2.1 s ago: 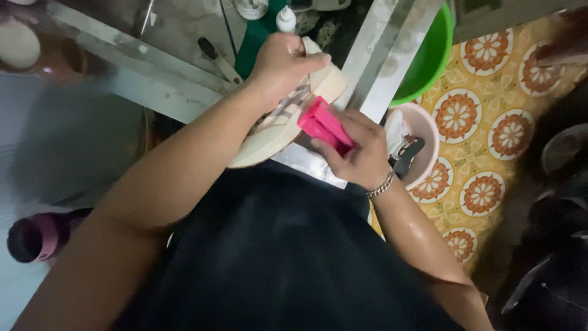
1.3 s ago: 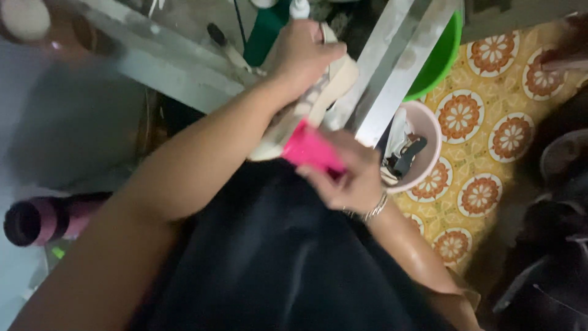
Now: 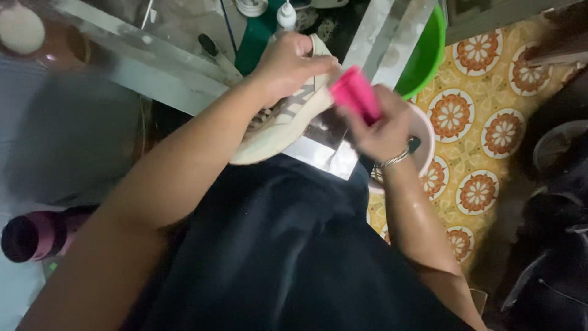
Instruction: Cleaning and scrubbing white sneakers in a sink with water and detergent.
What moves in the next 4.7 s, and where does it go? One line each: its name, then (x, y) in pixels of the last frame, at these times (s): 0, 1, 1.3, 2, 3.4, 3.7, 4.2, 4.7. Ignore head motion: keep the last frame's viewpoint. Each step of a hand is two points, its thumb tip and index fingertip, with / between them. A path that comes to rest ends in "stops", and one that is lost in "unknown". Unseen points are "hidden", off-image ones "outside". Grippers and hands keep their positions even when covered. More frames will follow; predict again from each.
white sneaker with grey logo: (285, 115) (284, 123) (285, 120) (284, 116) (171, 114) (179, 121) (185, 122) (201, 128)
pink scrub brush: (356, 94) (325, 119) (324, 124) (363, 88) (277, 2) stops
orange-handled white brush: hidden hidden hidden hidden hidden outside (309, 34) (301, 67)
left hand: (333, 61)/(307, 71) (333, 64)/(330, 71) (335, 66)/(328, 75) (325, 56)/(324, 66) (140, 144)/(135, 119) (158, 147)/(157, 125) (187, 125)/(195, 119) (199, 139)/(214, 126)
right hand: (335, 119)/(341, 104) (328, 121)/(336, 100) (325, 129)/(334, 107) (348, 101)/(363, 96) (298, 19)/outside (318, 23)/(313, 3) (285, 87)/(285, 85) (315, 80)/(302, 57)

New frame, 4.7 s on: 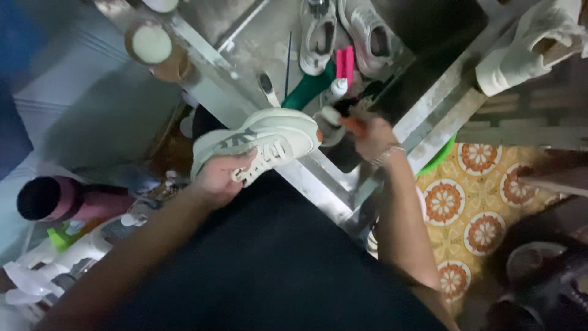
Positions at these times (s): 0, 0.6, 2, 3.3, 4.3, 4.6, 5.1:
white sneaker with grey logo: (255, 145) (297, 149) (307, 149) (302, 149) (305, 144) (326, 136) (321, 137)
orange-handled white brush: (345, 121) (371, 155) (319, 178) (334, 145) (328, 187) (332, 180) (345, 160)
left hand: (252, 153)/(265, 147) (327, 189)/(333, 170) (342, 212)/(342, 187) (335, 207)/(330, 191) (316, 201)/(315, 178) (313, 134)/(342, 136) (275, 122)/(335, 132)
right hand: (354, 135)/(348, 114) (367, 161)/(374, 156) (325, 180)/(323, 171) (316, 158)/(325, 152) (337, 184)/(343, 174) (339, 178)/(348, 174) (335, 170)/(353, 168)

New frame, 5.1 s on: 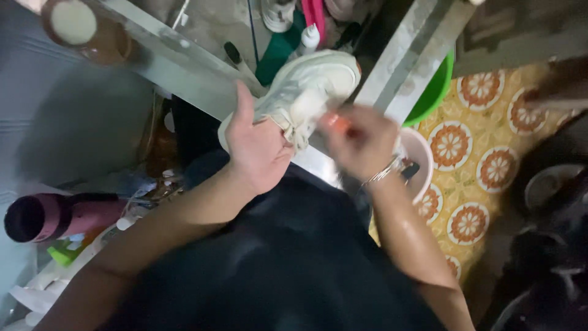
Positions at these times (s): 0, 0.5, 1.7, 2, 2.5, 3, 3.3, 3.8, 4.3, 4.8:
white sneaker with grey logo: (294, 94) (300, 108) (289, 89) (289, 90) (288, 92) (288, 91) (289, 85) (286, 93) (290, 94) (295, 90)
orange-handled white brush: (326, 116) (191, 13) (319, 118) (305, 121) (318, 108) (316, 103) (320, 92) (293, 126) (331, 89) (334, 103)
left hand: (237, 85)/(309, 85) (280, 81)/(300, 71) (234, 76)/(299, 68) (227, 79)/(296, 73) (225, 81)/(299, 75) (220, 77)/(306, 70) (219, 77)/(305, 72) (222, 81)/(304, 83) (219, 80)/(303, 77) (217, 77)/(300, 73)
right hand: (317, 128)/(337, 123) (216, 38)/outside (318, 119)/(330, 106) (305, 127)/(314, 114) (313, 116)/(320, 107) (313, 123)/(320, 105) (316, 115)/(321, 101) (299, 129)/(306, 117) (316, 107)/(327, 96) (328, 119)/(338, 108)

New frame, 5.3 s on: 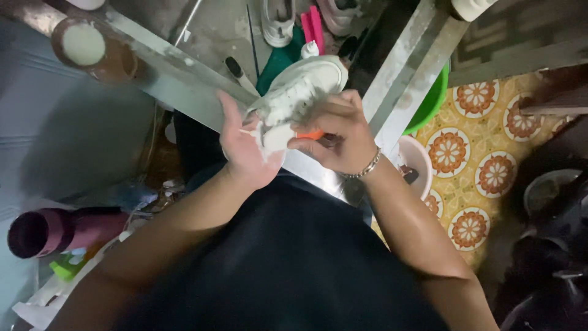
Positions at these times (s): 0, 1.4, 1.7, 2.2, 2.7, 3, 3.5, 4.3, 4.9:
white sneaker with grey logo: (294, 99) (297, 114) (295, 117) (302, 112) (322, 100) (309, 96) (311, 83) (310, 93) (320, 97)
orange-handled white brush: (297, 135) (350, 107) (349, 122) (387, 109) (383, 104) (355, 96) (300, 146) (315, 131) (305, 148)
left hand: (217, 94)/(296, 86) (261, 110)/(303, 99) (289, 129)/(316, 122) (280, 122)/(305, 114) (259, 91)/(320, 96) (235, 85)/(291, 109) (229, 59)/(326, 73) (256, 50)/(331, 66) (274, 46)/(346, 76)
right hand: (299, 134)/(310, 124) (344, 110)/(357, 109) (350, 116)/(364, 119) (374, 114)/(379, 119) (376, 105)/(386, 105) (342, 103)/(355, 98) (312, 140)/(323, 130) (307, 134)/(317, 124) (312, 146)/(317, 135)

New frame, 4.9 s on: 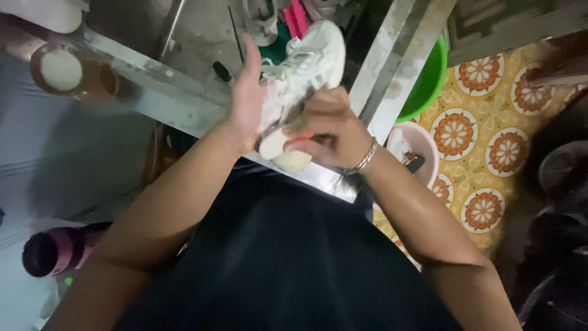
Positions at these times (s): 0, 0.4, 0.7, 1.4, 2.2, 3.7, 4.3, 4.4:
white sneaker with grey logo: (299, 85) (303, 92) (309, 92) (290, 84) (251, 87) (271, 99) (275, 95) (272, 94)
orange-handled white brush: (290, 139) (324, 110) (329, 108) (317, 121) (289, 80) (351, 119) (357, 114) (329, 139)
left hand: (242, 36)/(326, 60) (253, 45)/(325, 60) (260, 46)/(329, 62) (260, 48)/(304, 47) (269, 159)/(258, 128) (324, 143)/(306, 131) (318, 143)/(309, 127) (317, 143)/(310, 125)
right hand: (298, 136)/(302, 124) (321, 122)/(327, 111) (322, 121)/(329, 111) (309, 132)/(317, 119) (301, 92)/(304, 79) (335, 128)/(347, 120) (336, 128)/(347, 117) (335, 136)/(341, 127)

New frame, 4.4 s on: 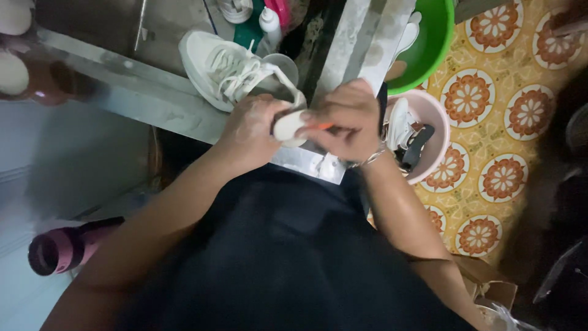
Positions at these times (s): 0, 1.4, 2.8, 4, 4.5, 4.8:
white sneaker with grey logo: (243, 85) (242, 86) (242, 83) (254, 109) (256, 112) (259, 111)
orange-handled white brush: (306, 126) (307, 130) (317, 131) (349, 121) (339, 113) (368, 83)
left hand: (298, 131)/(290, 112) (301, 134)/(296, 118) (280, 125)/(285, 112) (318, 135)/(316, 123) (320, 134)/(313, 118) (330, 136)/(321, 114)
right hand: (311, 122)/(317, 111) (303, 128)/(312, 122) (304, 132)/(320, 130) (339, 121)/(352, 120) (333, 121)/(348, 108) (344, 109)/(358, 95)

